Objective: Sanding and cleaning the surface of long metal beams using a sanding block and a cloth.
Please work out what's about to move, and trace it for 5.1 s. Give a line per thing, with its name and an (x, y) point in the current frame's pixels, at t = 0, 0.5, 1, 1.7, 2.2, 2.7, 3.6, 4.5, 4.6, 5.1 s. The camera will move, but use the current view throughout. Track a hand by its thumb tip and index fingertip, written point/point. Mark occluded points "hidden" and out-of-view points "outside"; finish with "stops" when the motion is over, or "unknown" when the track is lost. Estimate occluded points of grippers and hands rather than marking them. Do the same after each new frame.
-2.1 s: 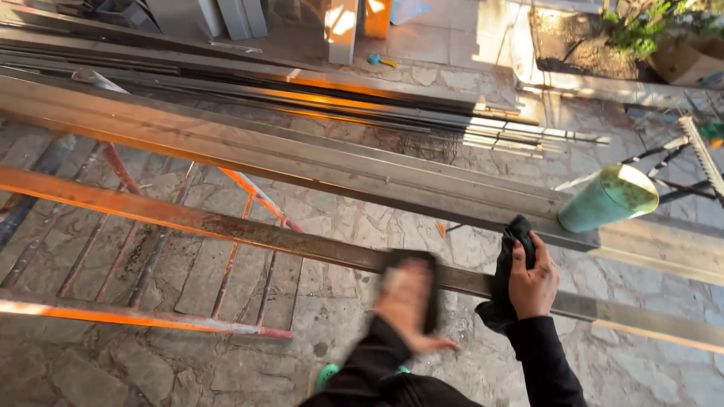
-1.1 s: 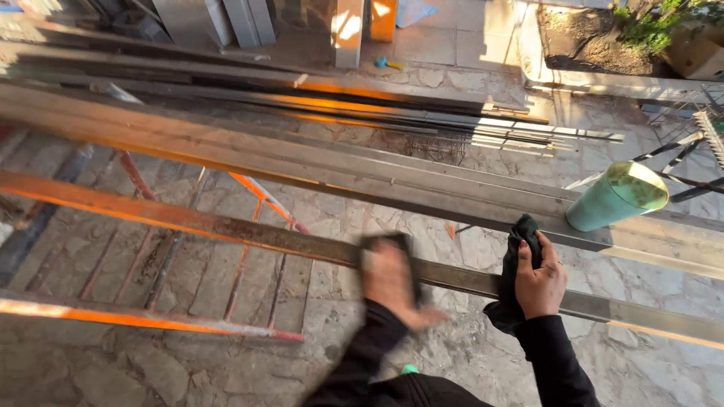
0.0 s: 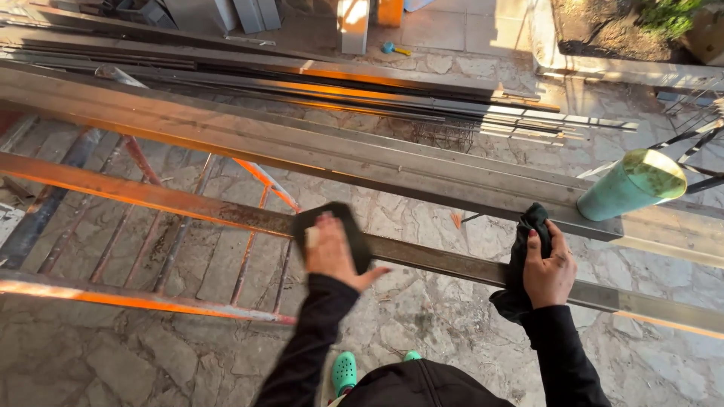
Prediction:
black sandpaper sheet: (333, 240) (379, 250) (402, 273) (370, 263) (303, 243) (324, 246) (399, 269) (357, 254) (433, 269) (416, 271)
left hand: (387, 271)/(335, 217) (436, 303)/(390, 227) (449, 331)/(412, 256) (424, 314)/(384, 244) (352, 276)/(310, 223) (375, 289)/(333, 226) (448, 322)/(416, 248) (420, 289)/(361, 235) (489, 325)/(449, 249) (474, 325)/(430, 253)

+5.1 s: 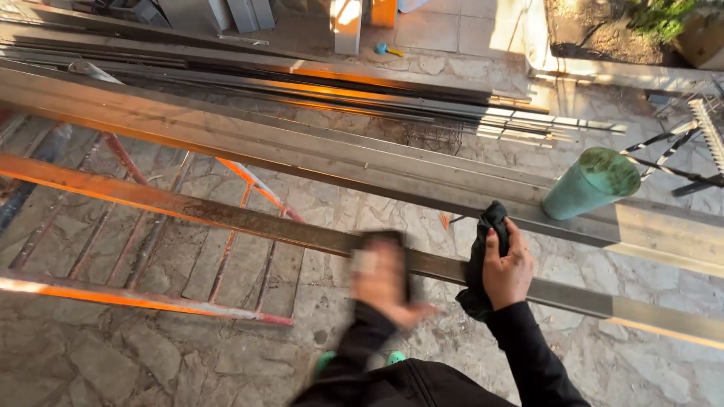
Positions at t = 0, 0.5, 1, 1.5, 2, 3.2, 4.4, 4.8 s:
black sandpaper sheet: (380, 267) (331, 258) (410, 270) (397, 271) (269, 241) (256, 236) (224, 227) (224, 220)
dark green cloth: (482, 262) (484, 262) (481, 264) (481, 266) (484, 264) (483, 259) (503, 301) (415, 281)
left hand: (434, 321)/(395, 250) (393, 289)/(338, 238) (466, 322)/(428, 253) (446, 325)/(413, 253) (327, 267)/(275, 220) (323, 262)/(259, 215) (279, 253)/(227, 208) (281, 252)/(227, 205)
right hand: (492, 230)/(506, 217) (490, 232)/(502, 217) (488, 233)/(499, 217) (490, 234)/(499, 219) (496, 234)/(506, 220) (496, 232)/(506, 220) (509, 279)/(521, 258) (421, 258)/(436, 236)

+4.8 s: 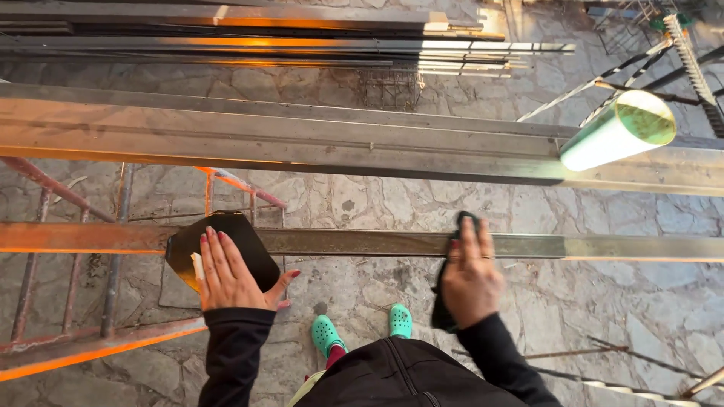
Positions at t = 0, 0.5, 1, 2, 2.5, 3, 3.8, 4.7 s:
black sandpaper sheet: (222, 253) (218, 251) (213, 253) (214, 255) (181, 250) (328, 246) (355, 263) (265, 255)
dark green cloth: (455, 271) (327, 248) (454, 264) (456, 261) (460, 240) stops
left hand: (299, 272)/(220, 233) (274, 262)/(220, 231) (266, 262)/(214, 233) (267, 263)/(218, 232) (265, 261)/(177, 227) (390, 284)/(336, 226) (426, 308)/(365, 241) (327, 281)/(270, 233)
right hand: (457, 246)/(468, 219) (309, 248)/(320, 215) (445, 243)/(479, 227) (480, 235)/(481, 201) (480, 206)/(482, 184) stops

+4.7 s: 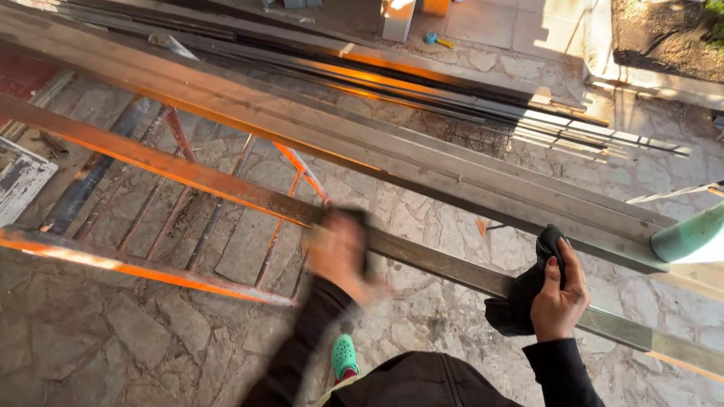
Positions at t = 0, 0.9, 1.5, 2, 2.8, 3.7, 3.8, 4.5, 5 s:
black sandpaper sheet: (342, 241) (302, 223) (306, 226) (309, 219) (338, 219) (395, 254) (357, 246) (364, 248) (323, 231)
left hand: (385, 282)/(352, 223) (363, 251)/(303, 201) (361, 263)/(321, 206) (368, 255)/(321, 197) (392, 251)/(340, 195) (445, 312)/(408, 233) (402, 292)/(370, 227) (411, 299)/(374, 226) (369, 270)/(328, 207)

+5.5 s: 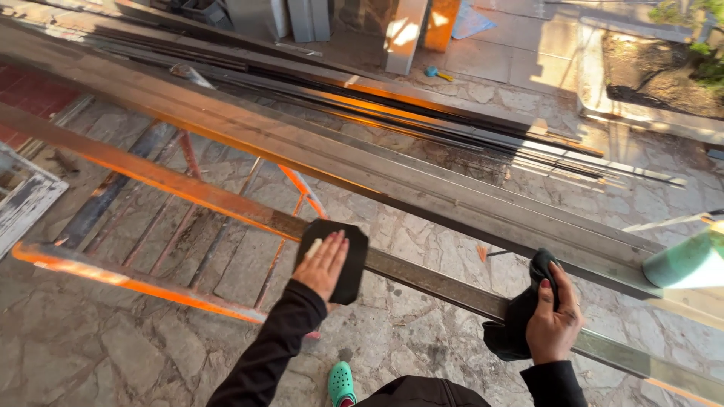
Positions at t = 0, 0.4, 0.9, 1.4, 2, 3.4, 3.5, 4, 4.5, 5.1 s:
black sandpaper sheet: (333, 259) (327, 252) (348, 246) (473, 259) (539, 307) (506, 313) (515, 320) outside outside outside
dark green cloth: (519, 312) (533, 321) stops
left hand: (333, 309)/(344, 241) (326, 285)/(335, 269) (317, 258)/(317, 251) (456, 262)/(453, 250) (462, 280)/(503, 279) (427, 284)/(465, 280) (435, 293)/(473, 284) (465, 330)/(491, 308) (459, 342)/(481, 318) (453, 350)/(472, 324)
right hand: (548, 285)/(553, 265) (545, 282)/(545, 262) (521, 276)/(532, 265) (490, 307)/(477, 276) (595, 342)/(598, 308) (538, 354)/(554, 305) (557, 354)/(564, 318) outside outside outside

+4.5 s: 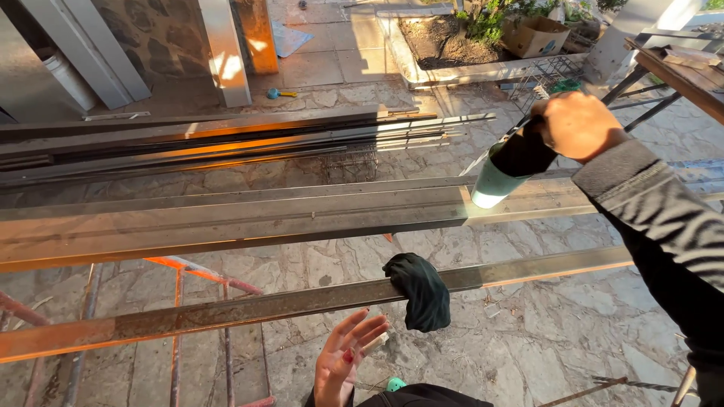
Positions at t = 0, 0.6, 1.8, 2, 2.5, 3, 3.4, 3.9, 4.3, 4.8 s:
black sandpaper sheet: (525, 150) (514, 153) (508, 154) (515, 145) (560, 115) (302, 261) (246, 346) (258, 303) (229, 315) (248, 310)
left hand: (350, 348)/(366, 312) (349, 357)/(362, 321) (426, 302)/(421, 259) (422, 304)/(419, 259) (425, 305)/(417, 257) (354, 374)/(342, 344) outside/(213, 399) (155, 403)/(137, 378) (237, 344)/(225, 317) (315, 305)/(249, 277)
right hand: (552, 128)/(532, 120) (528, 133)/(516, 129) (507, 150)/(504, 136) (519, 131)/(513, 119) (586, 91)/(584, 72) (324, 244)/(310, 233) (278, 344)/(251, 334) (296, 299)/(287, 296) (261, 353)/(244, 346) (341, 346)/(335, 318)

